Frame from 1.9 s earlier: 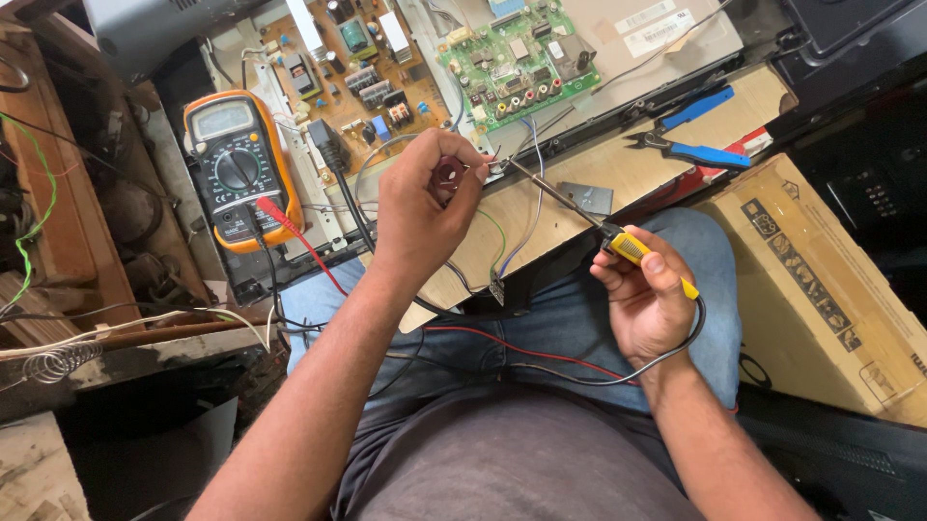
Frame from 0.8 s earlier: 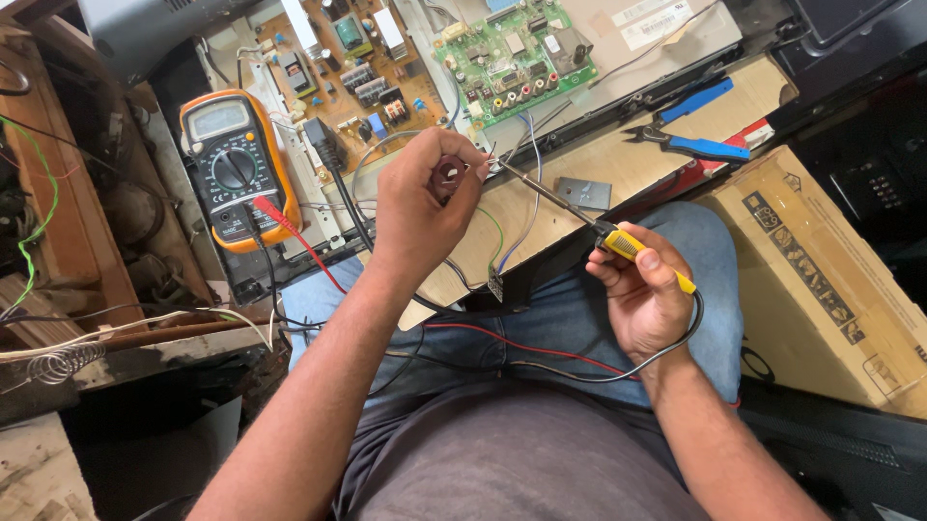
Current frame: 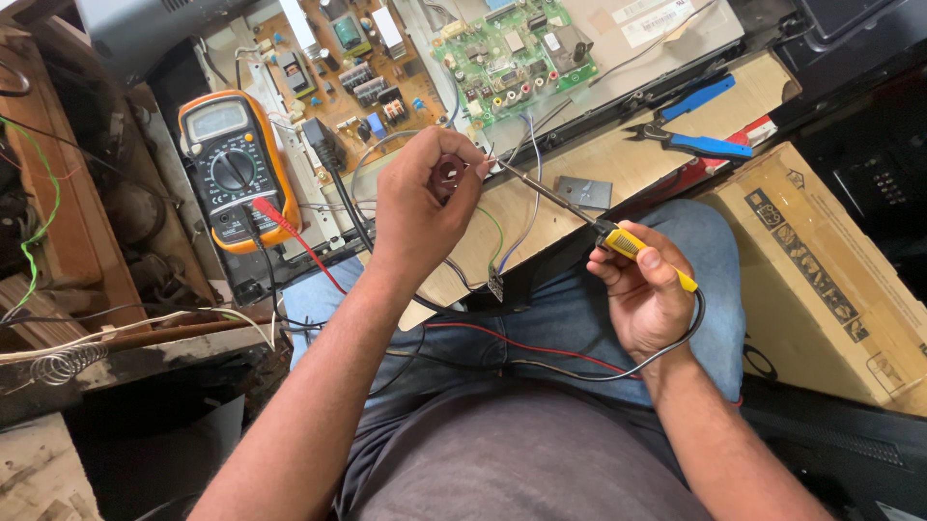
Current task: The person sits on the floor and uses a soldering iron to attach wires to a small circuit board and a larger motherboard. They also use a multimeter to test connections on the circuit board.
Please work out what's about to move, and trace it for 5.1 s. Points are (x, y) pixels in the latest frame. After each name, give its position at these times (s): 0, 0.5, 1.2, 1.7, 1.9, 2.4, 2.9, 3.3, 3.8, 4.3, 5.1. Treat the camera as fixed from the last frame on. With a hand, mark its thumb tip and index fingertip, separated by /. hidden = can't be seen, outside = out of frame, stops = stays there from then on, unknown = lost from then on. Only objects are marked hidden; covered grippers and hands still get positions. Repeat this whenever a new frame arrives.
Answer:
yellow soldering iron: (614, 237) (617, 236) (620, 236) (601, 223) (599, 221) (596, 222) (596, 220) (599, 219) (642, 218) (685, 269) (665, 258)
small red solder spool: (448, 174) (445, 174) (426, 165) (423, 148) (428, 150) (431, 150) (430, 150) (430, 149) (440, 202) (458, 213) (483, 229)
left hand: (483, 164)/(472, 162) (484, 161)/(470, 162) (462, 153)/(451, 154) (454, 138)/(439, 130) (460, 140)/(445, 136) (464, 140)/(446, 136) (463, 140)/(448, 135) (464, 140)/(450, 135) (484, 177)/(474, 160) (524, 221)/(515, 197) (482, 165)/(470, 164)
right hand: (650, 253)/(626, 228) (652, 252)/(630, 227) (656, 252)/(633, 228) (633, 240)/(619, 212) (634, 239)/(620, 211) (629, 239)/(613, 210) (630, 237)/(614, 208) (634, 237)/(618, 208) (678, 244)/(660, 209) (716, 325)/(713, 280) (683, 312)/(670, 266)

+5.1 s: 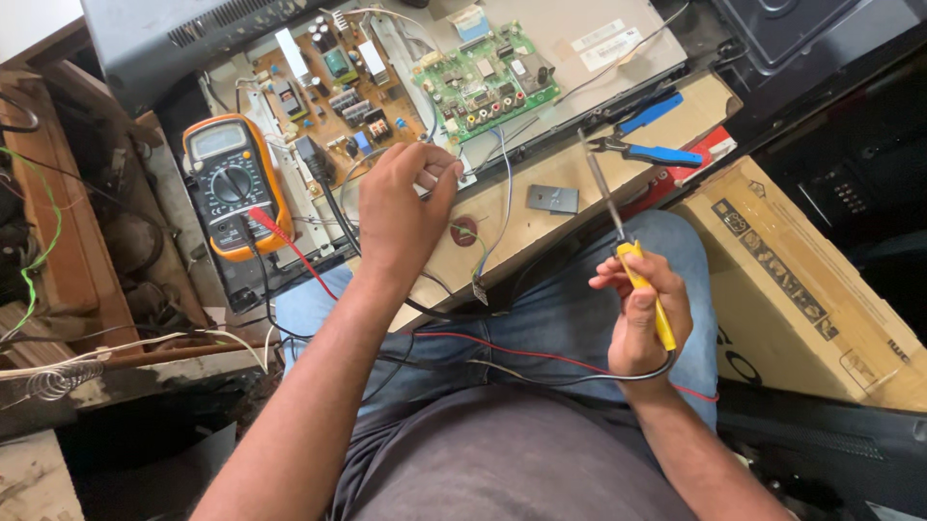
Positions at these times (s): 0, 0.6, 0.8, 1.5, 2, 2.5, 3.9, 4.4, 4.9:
yellow soldering iron: (627, 249) (600, 146) (592, 133) (554, 120) (616, 171) (620, 248) (623, 249) (603, 228) (527, 233)
left hand: (458, 168)/(447, 168) (495, 159)/(494, 153) (501, 169)/(497, 158) (507, 179)/(503, 168) (502, 164)/(502, 164) (501, 163)/(497, 168) (502, 167)/(495, 172) (489, 157)/(480, 156) (474, 147)/(462, 143)
right hand: (644, 298)/(633, 257) (553, 198)/(580, 185) (545, 180)/(572, 176) (511, 167)/(541, 161) (623, 255)/(645, 163) (656, 281)/(627, 235) (657, 278)/(625, 237) (600, 294)/(592, 257) (473, 306)/(509, 271)

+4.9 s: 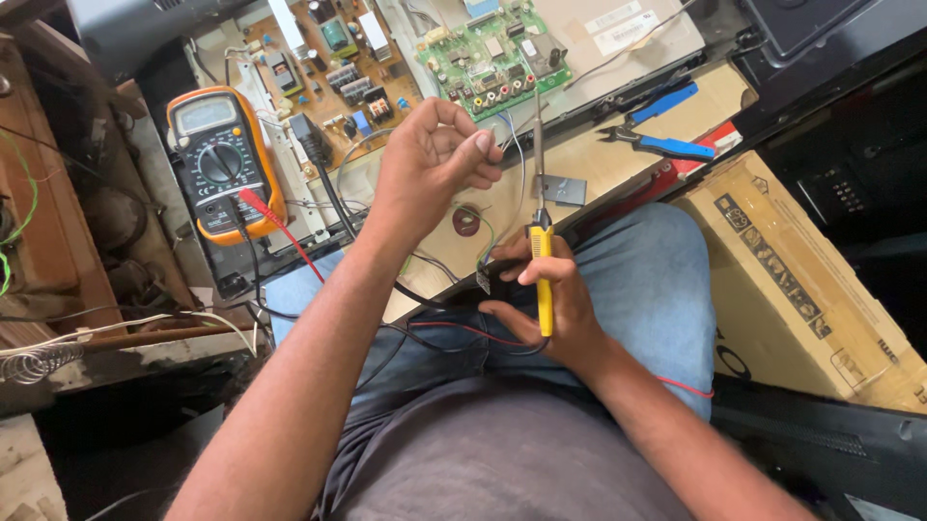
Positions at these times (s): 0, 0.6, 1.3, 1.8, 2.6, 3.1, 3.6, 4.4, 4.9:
yellow soldering iron: (540, 232) (537, 230) (583, 216) (616, 190) (600, 107) (581, 103) (579, 106) (588, 111) (588, 112)
small black circuit board with wires: (484, 281) (481, 282) (514, 275) (532, 236) (519, 160) (508, 162) (506, 166) stops
left hand: (485, 139)/(472, 133) (489, 148)/(468, 131) (494, 161)/(496, 143) (480, 146)/(472, 136) (480, 168)/(481, 155) (480, 172)/(483, 168) (477, 181)/(477, 175) (478, 179)/(479, 166) (479, 180)/(480, 166)
right hand: (480, 305)/(522, 271) (483, 307)/(522, 278) (502, 288)/(558, 265) (518, 256)/(574, 232) (508, 178)/(559, 148) (512, 189)/(549, 153) (515, 192)/(554, 156) (516, 201)/(567, 162) (519, 199)/(570, 163)

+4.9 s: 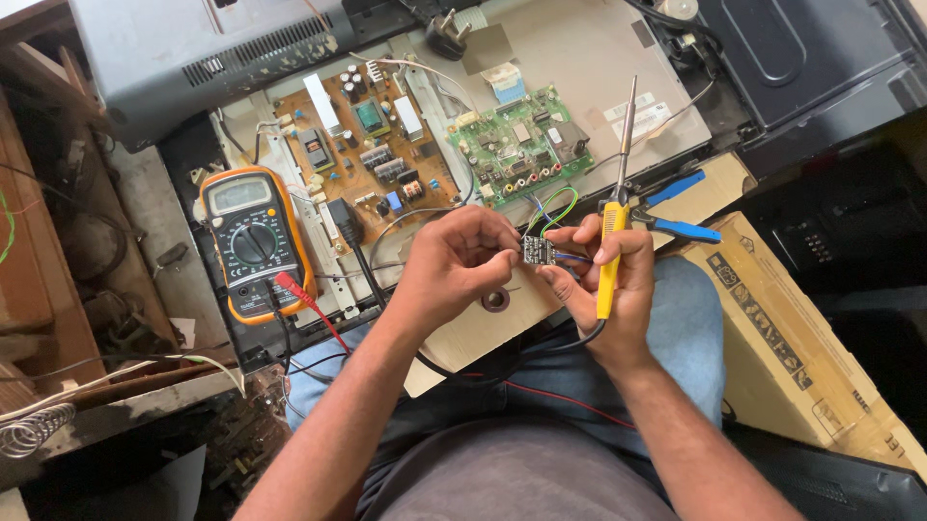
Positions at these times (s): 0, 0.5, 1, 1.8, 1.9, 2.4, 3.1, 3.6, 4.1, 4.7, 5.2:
yellow soldering iron: (616, 207) (613, 209) (618, 216) (670, 333) (670, 333) (661, 337) (649, 356) (674, 348) (682, 335) (607, 215) (618, 195)
right hand: (546, 276)/(598, 252) (545, 277)/(597, 253) (551, 287)/(590, 256) (710, 356)/(689, 325) (707, 354)/(687, 326) (700, 356)/(677, 330) (662, 377)/(668, 349) (694, 374)/(698, 343) (710, 379)/(712, 336) (553, 277)/(589, 259) (553, 251)/(589, 236)

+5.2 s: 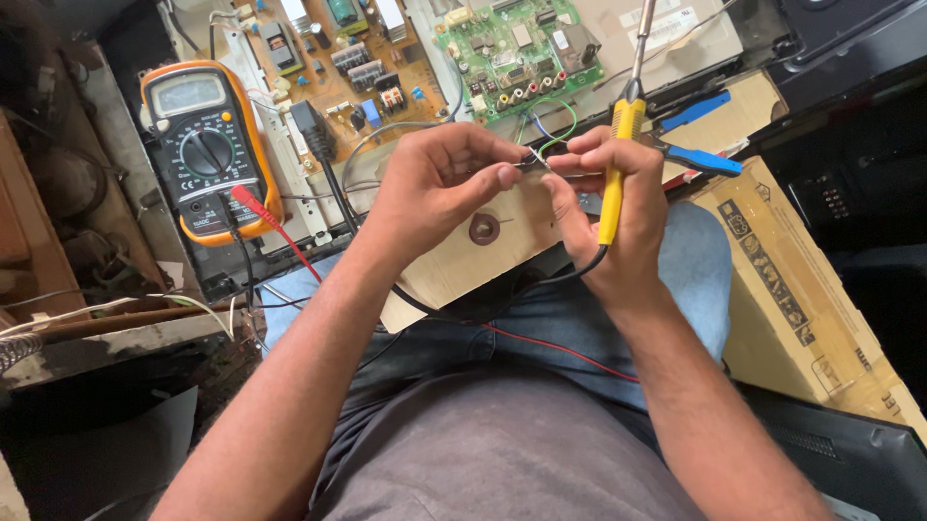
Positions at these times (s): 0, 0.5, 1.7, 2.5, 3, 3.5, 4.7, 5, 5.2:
yellow soldering iron: (629, 110) (621, 112) (610, 93) (578, 111) (601, 109) (794, 190) (633, 265) (617, 273) (615, 273)
left hand: (507, 172)/(516, 157) (514, 168)/(508, 161) (498, 184)/(496, 174) (508, 189)/(504, 178) (501, 193)/(504, 182) (500, 191)/(505, 183) (499, 194)/(498, 188) stops
right hand: (552, 180)/(593, 160) (546, 179)/(592, 162) (542, 174)/(585, 147) (534, 178)/(566, 154) (543, 175)/(575, 144) (780, 268)/(849, 217) (631, 300)/(734, 306) (615, 302)/(705, 325) (610, 300)/(698, 322)

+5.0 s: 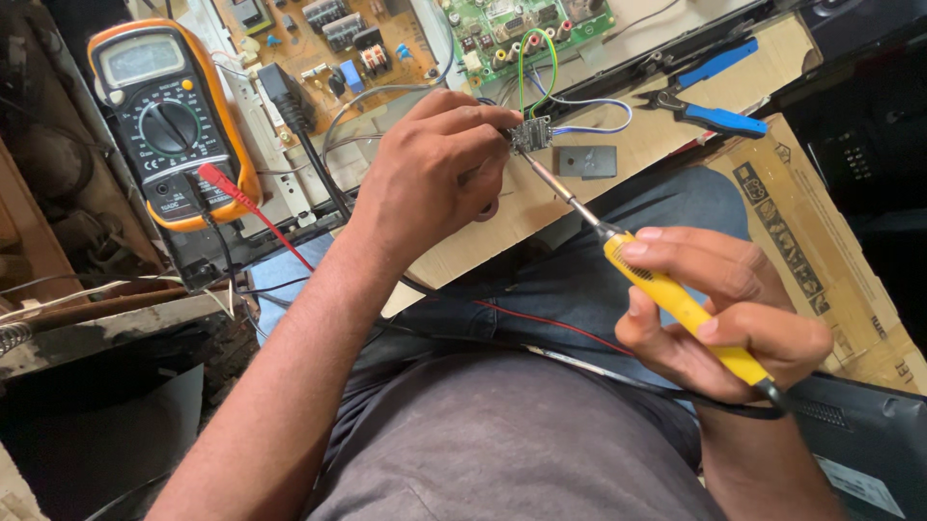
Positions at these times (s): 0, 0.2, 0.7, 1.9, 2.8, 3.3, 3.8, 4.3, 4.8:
yellow soldering iron: (626, 250) (624, 250) (714, 228) (658, 236) (650, 250) (726, 209) (730, 205) (736, 207) (718, 215)
left hand: (494, 163)/(487, 160) (493, 164)/(486, 159) (493, 162)/(490, 156) (496, 163)/(502, 151) (497, 163)/(501, 151) (498, 162)/(501, 152) (496, 161)/(499, 154) (488, 189)/(491, 158) (487, 216)/(493, 184)
right hand: (624, 282)/(726, 307) (618, 281)/(718, 304) (723, 264)/(789, 239) (657, 263)/(775, 288) (645, 272)/(768, 294) (762, 245)/(849, 239) (783, 231)/(852, 236) (787, 232)/(851, 230) (782, 232)/(840, 225)

